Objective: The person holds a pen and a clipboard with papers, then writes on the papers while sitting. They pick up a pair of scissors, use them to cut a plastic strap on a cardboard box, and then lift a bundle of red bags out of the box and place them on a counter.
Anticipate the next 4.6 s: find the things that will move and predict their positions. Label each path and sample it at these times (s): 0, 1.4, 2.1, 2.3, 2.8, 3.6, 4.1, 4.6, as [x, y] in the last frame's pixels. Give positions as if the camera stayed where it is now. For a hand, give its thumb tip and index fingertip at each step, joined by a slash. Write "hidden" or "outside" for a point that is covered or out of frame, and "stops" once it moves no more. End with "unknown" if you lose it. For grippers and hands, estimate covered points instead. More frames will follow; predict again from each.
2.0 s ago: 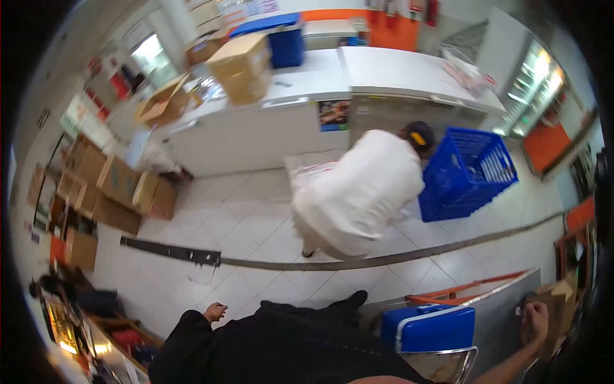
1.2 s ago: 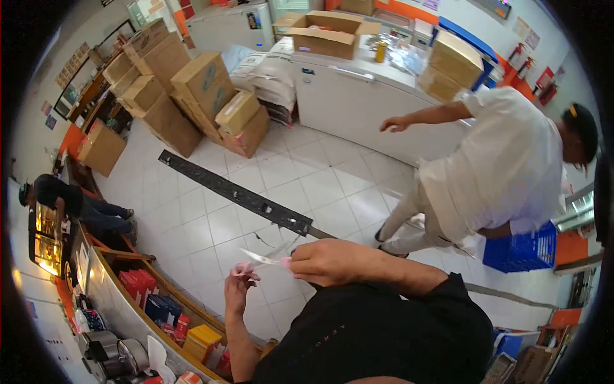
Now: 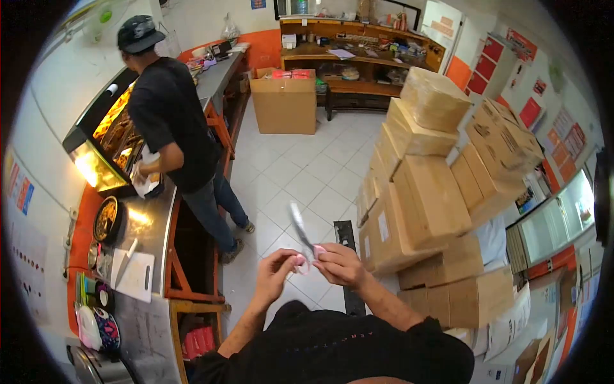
pink-handled scissors: [305, 238] [358, 90] [358, 79] [362, 57] stops
single white paper sheet: hidden [318, 108] [322, 77] [324, 49] [342, 52] hidden hidden hidden
left hand: [297, 263]/[300, 260] [326, 112]/[322, 115] [325, 80]/[324, 80] [332, 54]/[332, 53] [351, 54]/[351, 54] [328, 50]/[323, 50] stops
right hand: [317, 266]/[323, 264] [355, 87]/[356, 88] [357, 76]/[358, 77] [361, 56]/[362, 56] [357, 51]/[358, 53] [349, 53]/[350, 53] [337, 46]/[336, 45] [329, 49]/[329, 49]

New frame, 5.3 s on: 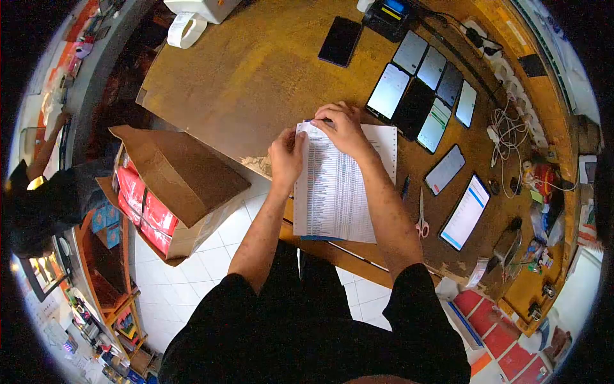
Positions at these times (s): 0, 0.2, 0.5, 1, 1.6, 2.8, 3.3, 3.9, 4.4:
stack of printed papers: [341, 183] [341, 183] [341, 182] [342, 181] [340, 181] [279, 220] [235, 220] [296, 200] [332, 185]
blue folder: [321, 238] [321, 238] [321, 238] [321, 238] [321, 238] [321, 238] [336, 189] [404, 215] [406, 228]
left hand: [302, 134]/[300, 132] [302, 133]/[301, 133] [309, 139]/[297, 126] [308, 206]/[288, 195] [308, 209]/[305, 202] [241, 207]/[240, 207] [203, 227]/[204, 223] [258, 201]/[255, 198] [299, 181]/[289, 165]
right hand: [314, 124]/[319, 121] [314, 123]/[320, 121] [314, 124]/[320, 122] [314, 125]/[319, 123] [313, 123]/[319, 121] [330, 152]/[338, 146] [306, 213]/[317, 206] [419, 227]/[415, 229] [402, 226]/[407, 228]

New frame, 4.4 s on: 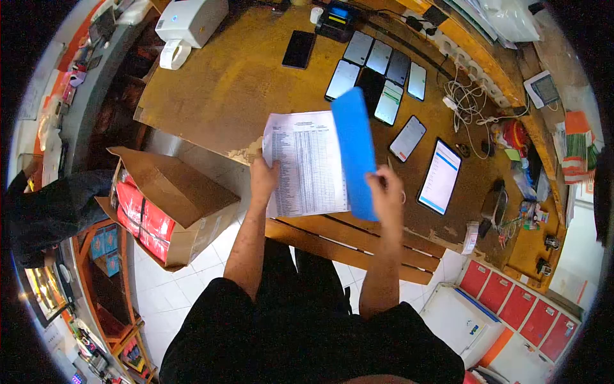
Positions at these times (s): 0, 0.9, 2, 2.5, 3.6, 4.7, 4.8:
blue folder: [356, 154] [374, 150] [375, 152] [378, 150] [375, 151] [381, 151] [382, 151]
left hand: [276, 161]/[267, 149] [272, 160]/[265, 156] [267, 165]/[264, 159] [274, 161]/[272, 155] [278, 166]/[275, 159] [280, 167]/[266, 153] [281, 167]/[267, 152]
right hand: [368, 177]/[373, 180] [362, 178]/[364, 166] [340, 176]/[351, 164] [341, 165]/[348, 162] [342, 162]/[349, 161] [345, 162]/[352, 159] [347, 160]/[358, 153]

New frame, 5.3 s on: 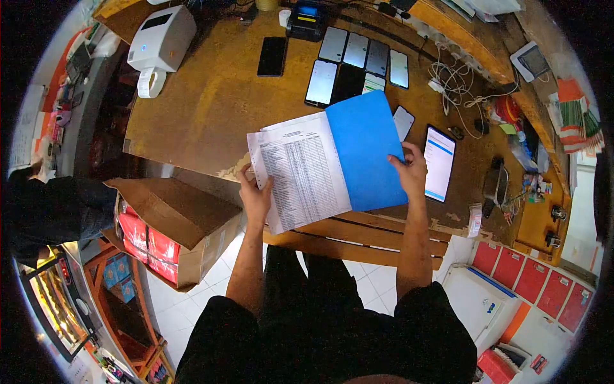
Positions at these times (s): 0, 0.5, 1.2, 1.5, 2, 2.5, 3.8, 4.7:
pink-handled scissors: [397, 191] [397, 191] [391, 183] [403, 199] [365, 261] [220, 343] [121, 306] [152, 256]
stack of printed papers: [300, 173] [267, 176] [265, 183] [270, 187] stops
blue folder: [367, 152] [310, 167] [308, 175] [314, 179] [198, 234] stops
blue pen: hidden [364, 168] [388, 176] [409, 205] [401, 228] [262, 304] [140, 274] [180, 227]
large open cardboard box: [175, 231] [175, 231] [175, 231] [175, 231] [175, 231] [162, 233] [157, 227] [157, 234]
left hand: [270, 179]/[251, 165] [272, 180]/[256, 167] [284, 209]/[282, 201] [295, 213]/[290, 201] [243, 272]/[238, 269] [168, 288]/[167, 289] [154, 282]/[156, 281] [179, 284]/[168, 279]
right hand: [390, 157]/[403, 146] [296, 195]/[306, 181] [382, 186]/[380, 184] [404, 199]/[407, 197] [380, 228]/[375, 226] [256, 313]/[256, 302] [138, 280]/[142, 280] [177, 232]/[179, 224]

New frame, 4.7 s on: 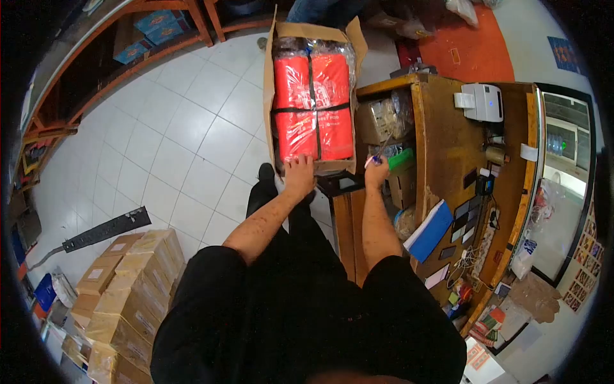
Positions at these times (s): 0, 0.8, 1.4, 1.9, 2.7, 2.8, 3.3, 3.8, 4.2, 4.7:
pink-handled scissors: [377, 156] [349, 167] [343, 173] [393, 148] [362, 105] [371, 105] [391, 161] [399, 161] [445, 172] [454, 178]
blue pen: [377, 159] hidden hidden [395, 150] [365, 106] [374, 105] [393, 166] [398, 166] [443, 177] [457, 187]
left hand: [312, 175]/[309, 158] [310, 188]/[310, 171] [309, 216]/[307, 210] [365, 142]/[356, 129] [366, 157]/[362, 135] [368, 164]/[365, 142] [371, 197]/[372, 179] [300, 127]/[276, 126] [321, 123]/[305, 108] [325, 100]/[316, 106]
right hand: [370, 156]/[376, 155] [349, 175]/[363, 167] [344, 182]/[353, 176] [383, 144]/[380, 149] [353, 103]/[358, 111] [361, 102]/[366, 109] [379, 163]/[387, 166] [400, 162]/[406, 155] [439, 178]/[445, 176] [454, 182]/[458, 180]

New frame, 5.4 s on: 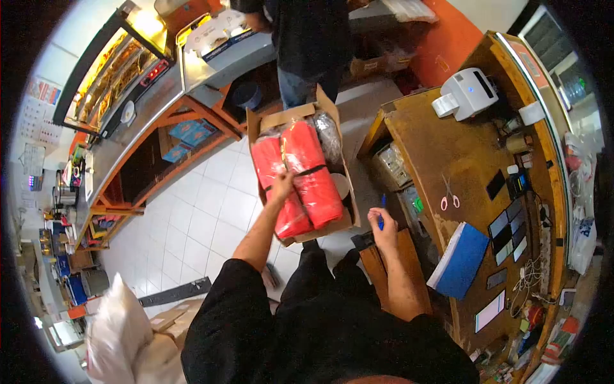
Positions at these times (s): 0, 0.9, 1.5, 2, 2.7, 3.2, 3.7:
pink-handled scissors: [449, 195] [444, 150] [451, 189] [430, 182] [282, 115] [414, 150] [435, 178]
blue pen: [382, 212] [432, 178] [454, 162] stops
plastic-wrapped bundle of red bags: [296, 177] [297, 173] [301, 173] [295, 172] [295, 174] [290, 167] [257, 193]
left hand: [292, 170]/[294, 177] [296, 182]/[292, 189] [295, 182]/[291, 190] [298, 178]/[293, 187] [298, 180]/[295, 187] [281, 164]/[286, 168] [198, 228]/[205, 216]
right hand: [372, 215]/[375, 211] [445, 158]/[447, 148] [448, 201]/[455, 198] [435, 196]/[439, 192] [283, 122]/[292, 123] [415, 160]/[420, 154] [325, 170]/[316, 166]

